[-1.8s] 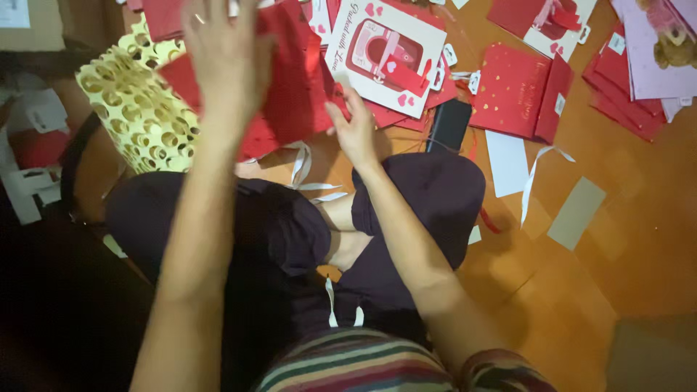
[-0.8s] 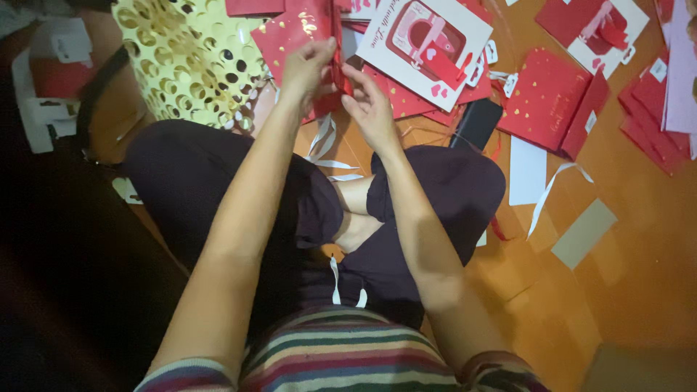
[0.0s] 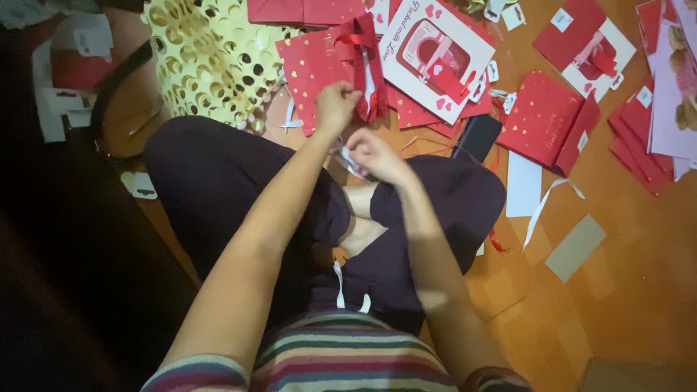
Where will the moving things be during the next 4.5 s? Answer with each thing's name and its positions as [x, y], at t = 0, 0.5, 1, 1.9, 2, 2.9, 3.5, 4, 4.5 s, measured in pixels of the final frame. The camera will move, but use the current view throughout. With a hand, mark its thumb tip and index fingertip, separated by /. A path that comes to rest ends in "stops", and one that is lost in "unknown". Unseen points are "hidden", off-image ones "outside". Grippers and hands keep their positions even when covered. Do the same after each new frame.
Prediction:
red Valentine's Day gift bag with gold hearts: [325, 74] [336, 66] [330, 80] [331, 111] [336, 108] [318, 92] [304, 86] [292, 86] [290, 83]
white ribbon: [348, 159] [388, 117] [374, 150] [372, 184] [376, 181] [369, 160] [364, 160] [357, 163] [357, 162]
red paper tag with a heart: [78, 72] [78, 72] [78, 72] hidden hidden [299, 51] [325, 81] [326, 76] [323, 73]
white paper strip: [46, 96] [46, 96] [46, 96] [46, 96] [60, 92] [254, 43] [277, 25] stops
left hand: [361, 90]/[354, 88] [374, 84]/[368, 83] [358, 93]/[358, 93] unknown
right hand: [353, 158]/[353, 152] [422, 70]/[422, 73] [375, 100]/[375, 98] [372, 125]/[372, 122] [378, 128]/[379, 123] [360, 109]/[361, 104] [352, 107]/[351, 101] [345, 110]/[346, 104] [344, 107]/[344, 102]

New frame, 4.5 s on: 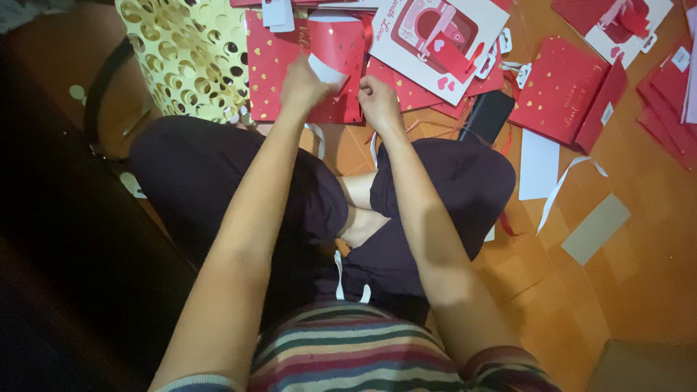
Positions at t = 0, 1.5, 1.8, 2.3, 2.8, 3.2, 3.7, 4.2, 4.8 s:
red Valentine's Day gift bag with gold hearts: [300, 68] [301, 70] [315, 69] [320, 59] [328, 43] [334, 40] [330, 34] [328, 30] [331, 37]
white ribbon: [374, 147] [370, 146] [374, 143] [377, 143] [381, 132] [351, 47] [369, 50] hidden hidden
red paper tag with a heart: [333, 54] [335, 51] [339, 51] [345, 51] [357, 77] [366, 99] hidden hidden [365, 110]
left hand: [333, 83]/[312, 59] [344, 96]/[346, 87] [361, 95]/[357, 83] [360, 80]/[351, 93] [368, 66]/[363, 64] outside [369, 37]/[368, 33] [372, 51]/[370, 47] [384, 53]/[373, 53]
right hand: [357, 89]/[357, 84] [359, 83]/[361, 79] [370, 79]/[372, 61] [365, 82]/[375, 48] [371, 64]/[372, 63] [368, 72]/[375, 69] [379, 51]/[392, 25] [381, 59]/[388, 25] [385, 54]/[378, 51]

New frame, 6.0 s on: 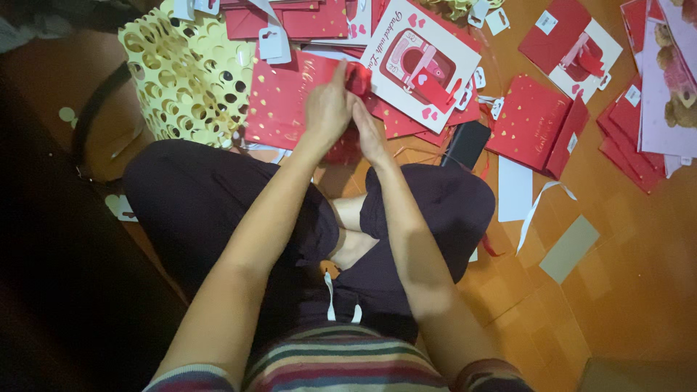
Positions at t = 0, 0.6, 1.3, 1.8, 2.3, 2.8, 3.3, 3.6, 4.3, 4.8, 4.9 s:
red Valentine's Day gift bag with gold hearts: [303, 103] [351, 100] [432, 93] stops
yellow sheet with punched holes: [187, 78] [187, 78] [202, 88] [156, 131] [124, 107] stops
white paper strip: [270, 17] outside [123, 66] [53, 130] [103, 117] stops
red Valentine's Day gift bag with gold hearts: hidden hidden hidden hidden hidden hidden [351, 133] [343, 144] [312, 130] [297, 122] [297, 121]
white and red Packed with Love gift bag: hidden hidden [298, 60] [298, 60] [299, 63] [301, 69] [323, 99] [336, 116] [363, 153] stops
left hand: [350, 94]/[342, 58] [278, 43]/[278, 22] [150, 65]/[129, 47] [120, 105]/[85, 85] unknown
right hand: [357, 98]/[350, 86] [380, 101]/[391, 96] [447, 95]/[474, 81] [331, 130]/[330, 113] [315, 166]/[315, 137] [390, 105]/[367, 88] [397, 128]/[397, 112] [385, 134]/[421, 120] [367, 142]/[369, 132] [435, 160]/[446, 144] [463, 160]/[473, 147]

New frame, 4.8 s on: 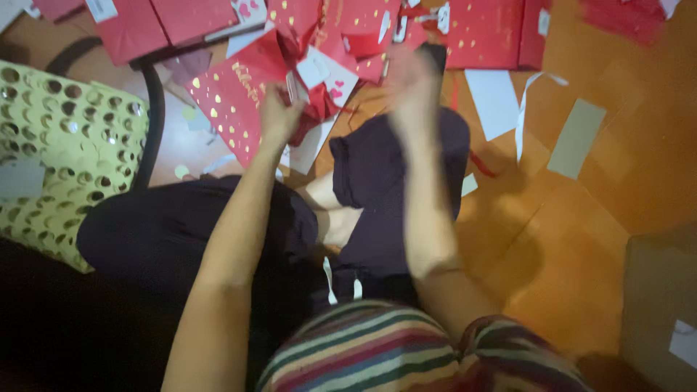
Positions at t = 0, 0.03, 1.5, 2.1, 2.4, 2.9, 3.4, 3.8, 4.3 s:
red Valentine's Day gift bag with gold hearts: [248, 100] [248, 99] [249, 76] [251, 75] [244, 73] [245, 71] [252, 66] [263, 73] [254, 59]
white ribbon: [523, 103] [523, 103] [371, 66] [355, 84] hidden hidden hidden hidden hidden
red heart-shaped tag: [191, 65] [191, 65] hidden hidden hidden hidden hidden hidden [117, 24]
left hand: [303, 99]/[288, 88] [303, 99]/[289, 87] [304, 71]/[298, 67] [309, 71]/[302, 69] [299, 76]/[301, 70] [303, 76]/[303, 71] [179, 53]/[171, 47] [181, 48]/[159, 51] [145, 22]/[135, 19]
right hand: [401, 84]/[406, 62] [430, 71]/[437, 53] [377, 36]/[379, 36] outside [300, 67]/[297, 66] [305, 72]/[306, 69] [313, 49]/[311, 62] [311, 76]/[311, 67] [303, 62]/[303, 50]

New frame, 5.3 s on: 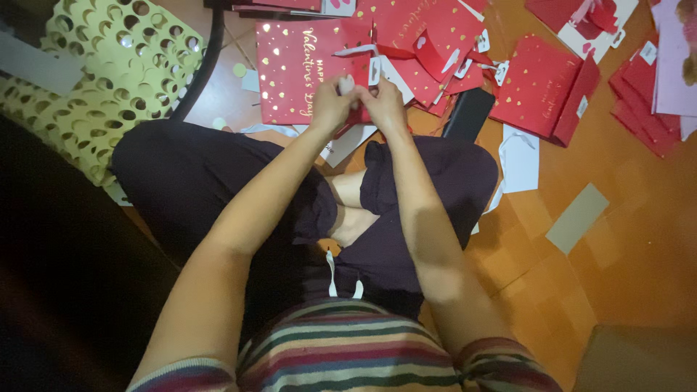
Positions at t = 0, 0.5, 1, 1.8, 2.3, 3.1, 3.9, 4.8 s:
red Valentine's Day gift bag with gold hearts: [310, 71] [306, 76] [305, 77] [298, 76] [302, 90] [289, 100] [298, 107] [297, 106]
red heart-shaped tag: [346, 87] hidden hidden [347, 108] hidden hidden [342, 143] [339, 131]
left hand: [354, 82]/[352, 78] [346, 93]/[346, 97] [353, 113]/[352, 83] [347, 72]/[344, 75] [303, 23]/[309, 31] [345, 79]/[342, 76] [346, 84]/[334, 91] outside/[518, 391]
right hand: [356, 86]/[364, 81] [354, 94]/[362, 88] [360, 103]/[352, 99] [355, 95]/[377, 50] [351, 105]/[352, 93] [359, 99]/[351, 75] [390, 79]/[386, 80] [339, 116]/[368, 88]

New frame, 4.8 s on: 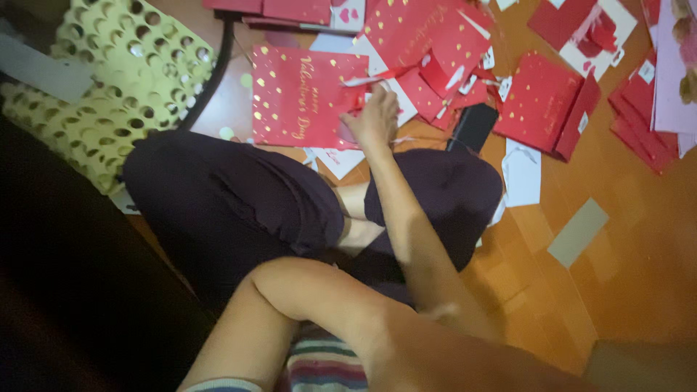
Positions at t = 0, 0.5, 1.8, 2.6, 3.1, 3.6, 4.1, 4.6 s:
red Valentine's Day gift bag with gold hearts: [310, 98] [375, 70] [395, 70] [395, 70] [395, 70] [395, 70] [387, 68] [409, 52]
red heart-shaped tag: [348, 128] [414, 102] [432, 96] [432, 96] [432, 96] [432, 96] [433, 95] [459, 51]
red heart-shaped tag: hidden [300, 47] [265, 87] [294, 76] [319, 94] [339, 98] [323, 78] [355, 111]
left hand: outside outside outside outside outside/[541, 363] [339, 64]/[333, 60] [314, 81]/[308, 67] [342, 107]/[342, 103]
right hand: [344, 119]/[375, 91] [434, 64]/[458, 51] [262, 103]/[271, 75] [296, 66]/[302, 62] [320, 78]/[321, 78] [348, 86]/[346, 76] [370, 123]/[362, 78] [424, 92]/[426, 85]

